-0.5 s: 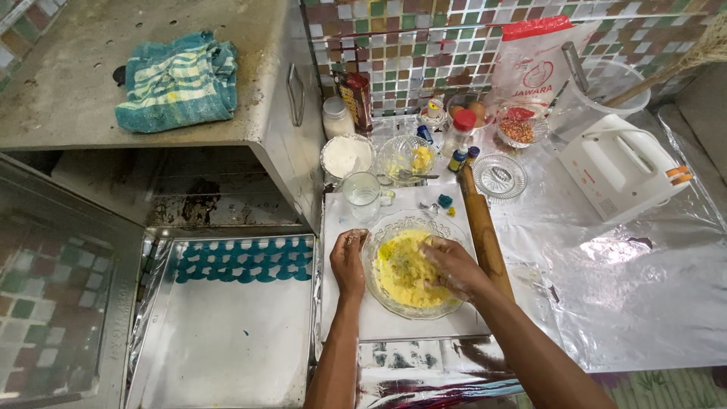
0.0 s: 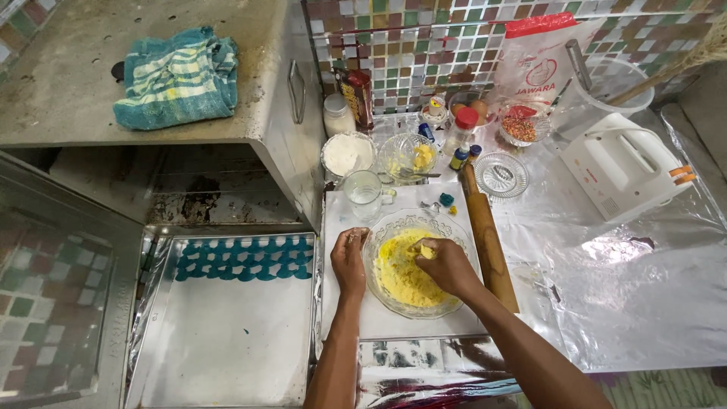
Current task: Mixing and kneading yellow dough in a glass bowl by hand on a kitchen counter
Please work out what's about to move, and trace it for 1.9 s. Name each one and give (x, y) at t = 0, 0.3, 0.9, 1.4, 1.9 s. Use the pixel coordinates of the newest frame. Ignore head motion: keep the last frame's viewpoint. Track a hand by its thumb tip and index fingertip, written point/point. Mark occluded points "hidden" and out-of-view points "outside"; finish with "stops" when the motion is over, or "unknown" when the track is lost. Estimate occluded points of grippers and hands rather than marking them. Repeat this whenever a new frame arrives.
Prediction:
right hand: (417, 265)/(414, 252) (417, 260)/(413, 248) (427, 246)/(431, 246) (429, 240)/(439, 244) (412, 236)/(422, 258)

